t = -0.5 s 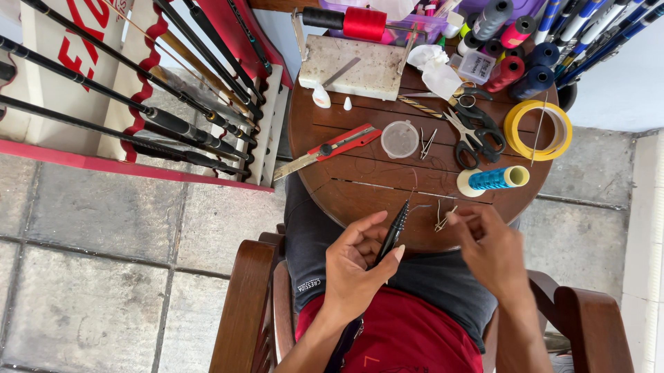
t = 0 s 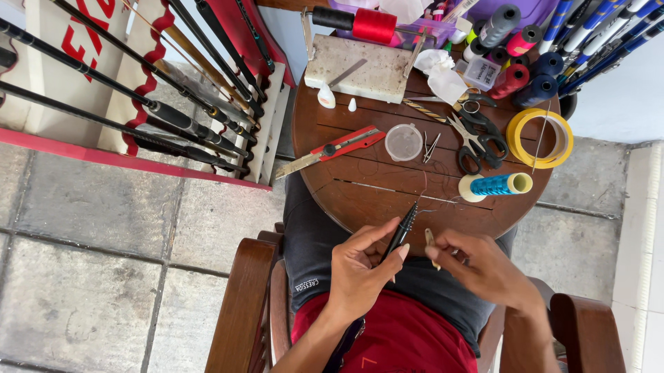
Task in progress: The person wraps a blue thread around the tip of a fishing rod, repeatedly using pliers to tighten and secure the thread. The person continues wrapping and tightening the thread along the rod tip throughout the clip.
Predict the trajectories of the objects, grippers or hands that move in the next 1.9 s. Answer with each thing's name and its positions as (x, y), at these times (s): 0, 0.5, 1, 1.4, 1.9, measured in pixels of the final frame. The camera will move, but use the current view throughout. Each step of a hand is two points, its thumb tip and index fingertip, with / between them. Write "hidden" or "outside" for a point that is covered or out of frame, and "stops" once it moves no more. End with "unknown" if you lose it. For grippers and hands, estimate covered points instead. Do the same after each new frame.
black fishing rod tip section: (402, 230) (404, 239) stops
small gold metal clip: (431, 245) (424, 216) (422, 221) stops
left hand: (407, 251)/(400, 220) (411, 252)/(407, 223) (415, 251)/(410, 222) stops
right hand: (430, 249)/(440, 262) (443, 241)/(418, 200) (436, 242)/(414, 212) (435, 242)/(414, 212) (440, 240)/(418, 219)

